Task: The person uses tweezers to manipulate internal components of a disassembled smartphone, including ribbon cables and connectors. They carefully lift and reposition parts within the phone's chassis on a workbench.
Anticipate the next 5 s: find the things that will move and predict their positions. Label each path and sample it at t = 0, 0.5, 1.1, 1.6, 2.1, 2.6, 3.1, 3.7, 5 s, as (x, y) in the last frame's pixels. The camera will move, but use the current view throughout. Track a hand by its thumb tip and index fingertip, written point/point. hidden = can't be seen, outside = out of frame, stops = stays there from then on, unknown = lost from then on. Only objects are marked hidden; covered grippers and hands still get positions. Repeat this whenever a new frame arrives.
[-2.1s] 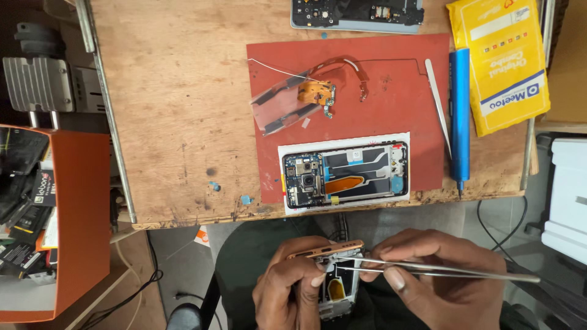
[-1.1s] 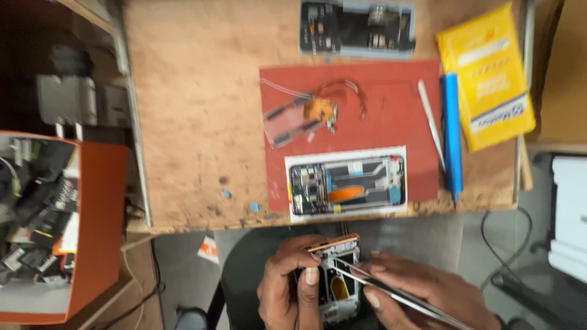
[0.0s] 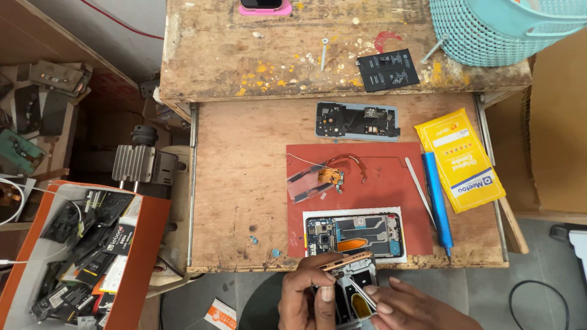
copper-edged phone chassis: (352, 293) (354, 287) (358, 286) (359, 287) (358, 285) (362, 287) (366, 292) (371, 298) (373, 300)
long steel tweezers: (372, 303) (397, 301) (427, 294) (429, 295) (430, 292) (426, 290) (461, 290) (455, 284) (458, 283)
left hand: (328, 281)/(325, 278) (333, 277)/(328, 268) (337, 271)/(332, 268) (337, 268)/(331, 266) (334, 266)/(330, 264) (337, 264)/(334, 262) (367, 273)/(351, 268) (370, 281)/(357, 278) (372, 286)/(359, 281)
right hand: (382, 324)/(381, 296) (393, 314)/(386, 295) (394, 290)/(393, 275) (393, 289)/(392, 276) (389, 287)/(392, 273) (387, 294)/(388, 281) (420, 286)/(420, 267) (415, 292)/(414, 277) (420, 290)/(418, 280)

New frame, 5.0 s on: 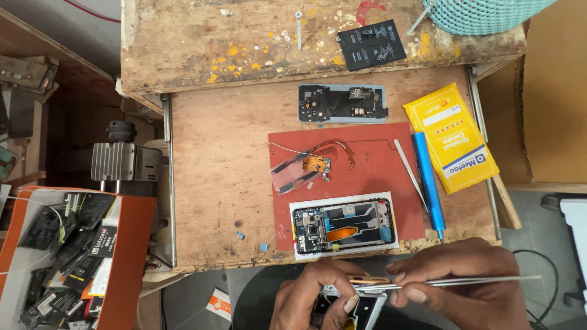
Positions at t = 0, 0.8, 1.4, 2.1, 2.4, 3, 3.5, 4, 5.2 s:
copper-edged phone chassis: (358, 306) (359, 304) (358, 303) (346, 308) (350, 318) (355, 322) (358, 320) (368, 322) (370, 329)
long steel tweezers: (446, 282) (436, 267) (440, 268) (390, 328) outside outside (392, 329) (458, 304) (455, 306)
left hand: (357, 292)/(343, 287) (353, 290)/(345, 286) (357, 287)/(345, 282) (351, 296)/(345, 277) (352, 307)/(344, 286) (361, 309)/(350, 289) (359, 306)/(353, 283) (359, 310)/(352, 285) (374, 323)/(364, 300)
right hand: (407, 291)/(405, 281) (406, 280)/(402, 273) (407, 282)/(399, 271) (360, 303)/(359, 284) (362, 312)/(366, 303) (363, 309)/(370, 302) (369, 307)/(374, 299) (450, 315)/(427, 294) (420, 316)/(424, 318)

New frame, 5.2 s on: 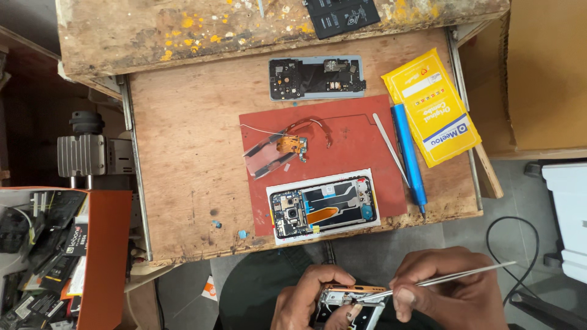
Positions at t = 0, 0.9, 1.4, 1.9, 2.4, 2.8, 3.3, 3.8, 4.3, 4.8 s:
copper-edged phone chassis: (349, 310) (351, 310) (347, 306) (348, 305) (345, 304) (343, 304) stops
long steel tweezers: (435, 280) (430, 274) (443, 297) (439, 303) (432, 312) (371, 310) (369, 303) (364, 310) (365, 310) (397, 314)
left hand: (353, 303)/(344, 280) (353, 303)/(343, 284) (354, 299)/(343, 273) (352, 292)/(344, 273) (349, 290)/(341, 270) (345, 286)/(341, 265) (342, 284)/(337, 264) (340, 285)/(337, 260) (340, 288)/(338, 260) (341, 282)/(338, 261)
right hand: (399, 294)/(403, 295) (398, 286)/(402, 293) (400, 304)/(401, 292) (391, 304)/(398, 291) (386, 306)/(391, 293) (368, 324)/(374, 307) (367, 324)/(378, 306) (365, 322)/(370, 319) (371, 322)/(372, 317) (370, 303)/(379, 293)

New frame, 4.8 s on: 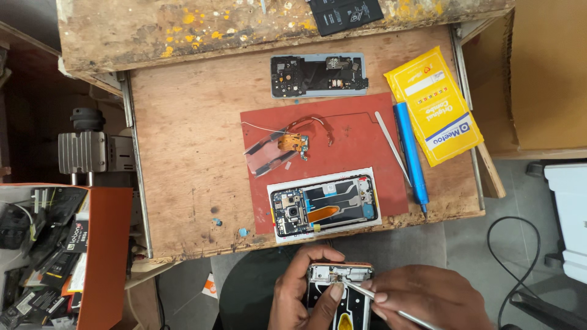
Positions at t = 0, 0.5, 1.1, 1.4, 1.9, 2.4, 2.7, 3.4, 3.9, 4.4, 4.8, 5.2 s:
copper-edged phone chassis: (339, 301) (337, 297) (337, 297) (338, 296) (338, 297) (337, 297) (338, 297) (338, 298) (344, 301) (344, 299) (313, 287) (311, 276)
long steel tweezers: (396, 311) (365, 298) (363, 299) (364, 299) (368, 296) (373, 300) (378, 301) (386, 303) (392, 314) (371, 308) (417, 230) (386, 208)
left hand: (340, 279)/(337, 259) (336, 275)/(333, 253) (337, 275)/(332, 251) (338, 276)/(333, 252) (338, 276)/(333, 252) (337, 277)/(331, 254) (337, 276)/(333, 254) (344, 278)/(335, 258) (351, 290)/(342, 262) (348, 290)/(341, 258) (321, 269)/(309, 239) (319, 258)/(321, 231)
right hand: (369, 300)/(378, 290) (363, 309)/(362, 297) (364, 313)/(364, 301) (368, 316)/(367, 302) (365, 314)/(372, 297) (364, 311)/(375, 297) (369, 308)/(376, 293) (390, 319)/(397, 308) (372, 294)/(360, 278) (360, 290)/(362, 275) (387, 233)/(389, 221) (368, 208)/(372, 201)

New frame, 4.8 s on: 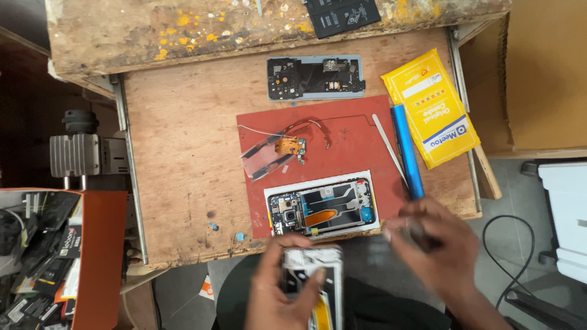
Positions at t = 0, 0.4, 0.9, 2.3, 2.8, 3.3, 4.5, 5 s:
copper-edged phone chassis: (314, 291) (312, 280) (313, 281) (311, 273) (312, 276) (311, 276) (311, 276) (313, 280)
long steel tweezers: (417, 233) (386, 210) (381, 213) (386, 186) (379, 188) (380, 190) (385, 206) (430, 219)
left hand: (321, 273)/(309, 243) (320, 262)/(321, 235) (320, 261)/(324, 233) (321, 253)/(324, 228) (319, 254)/(322, 228) (319, 255)/(322, 229) (321, 254)/(322, 228) (326, 258)/(320, 232)
right hand: (387, 236)/(389, 224) (367, 210)/(371, 203) (371, 214)/(368, 199) (374, 207)/(380, 210) (371, 206)/(382, 211) (370, 209)/(379, 211) (382, 208)/(370, 191) (421, 220)/(418, 209)

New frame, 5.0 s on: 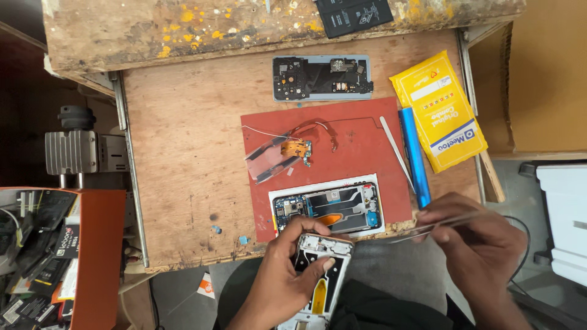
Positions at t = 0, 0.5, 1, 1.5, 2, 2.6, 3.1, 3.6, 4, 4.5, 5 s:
copper-edged phone chassis: (317, 285) (329, 298) (337, 307) (338, 309) (338, 313) (333, 301) (330, 286) (356, 264) (398, 245) (397, 238) (381, 238)
long steel tweezers: (440, 225) (436, 285) (434, 308) (401, 310) (431, 313) (465, 310) (456, 275) (408, 274) (447, 261) (439, 254) (424, 251)
left hand: (331, 262)/(325, 236) (343, 283)/(330, 253) (347, 304)/(339, 268) (351, 307)/(340, 269) (347, 310)/(341, 275) (337, 300)/(332, 271) (338, 287)/(326, 252) (372, 275)/(346, 229) outside outside (191, 9)/outside
right hand: (430, 227)/(427, 215) (400, 288)/(411, 268) (393, 301)/(407, 285) (395, 316)/(405, 301) (398, 316)/(404, 294) (465, 317)/(462, 297) (434, 284)/(435, 269) (374, 274)/(375, 252) (411, 257)/(411, 242) (406, 252)/(411, 244) (393, 251)/(398, 242)

